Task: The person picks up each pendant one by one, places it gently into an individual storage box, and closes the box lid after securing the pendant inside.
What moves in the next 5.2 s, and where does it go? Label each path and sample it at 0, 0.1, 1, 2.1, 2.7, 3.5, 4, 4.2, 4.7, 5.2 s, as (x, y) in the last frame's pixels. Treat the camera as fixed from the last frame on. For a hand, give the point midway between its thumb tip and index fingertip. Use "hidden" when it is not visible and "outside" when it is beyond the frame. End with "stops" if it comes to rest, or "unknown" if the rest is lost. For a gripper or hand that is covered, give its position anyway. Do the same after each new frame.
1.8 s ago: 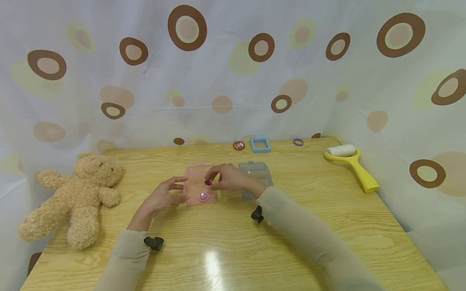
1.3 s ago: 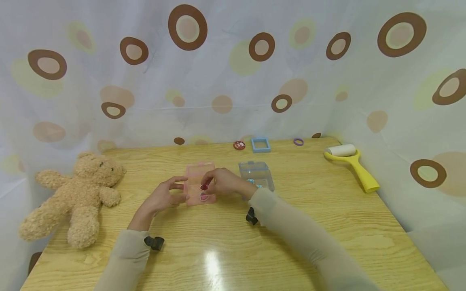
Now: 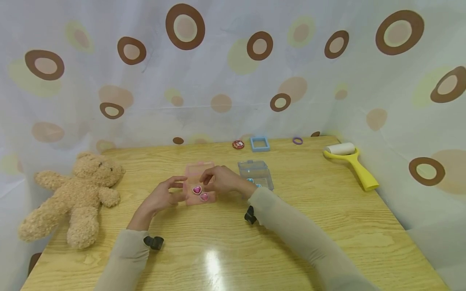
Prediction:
right hand: (209, 184) (210, 183) (219, 167) (217, 162) (218, 159) (218, 159) (217, 168) (216, 172) (218, 181) (217, 184)

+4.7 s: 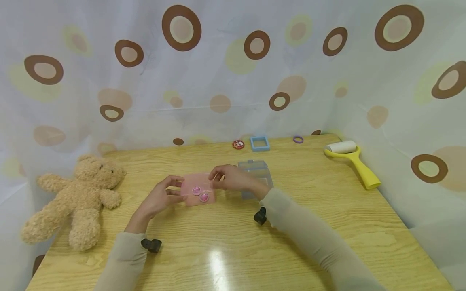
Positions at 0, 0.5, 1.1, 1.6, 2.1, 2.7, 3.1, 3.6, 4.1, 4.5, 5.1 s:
left hand: (192, 186) (192, 186) (192, 185) (194, 177) (212, 176) (237, 177) (246, 181) stops
right hand: (217, 182) (217, 184) (219, 183) (231, 173) (248, 165) (261, 159) (267, 158) (269, 160) (267, 161) (269, 160) (270, 152)

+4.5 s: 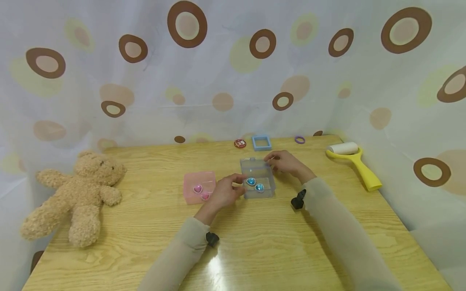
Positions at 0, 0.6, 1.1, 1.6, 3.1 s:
right hand: (271, 160) (273, 152) (275, 150) (276, 158) (276, 174)

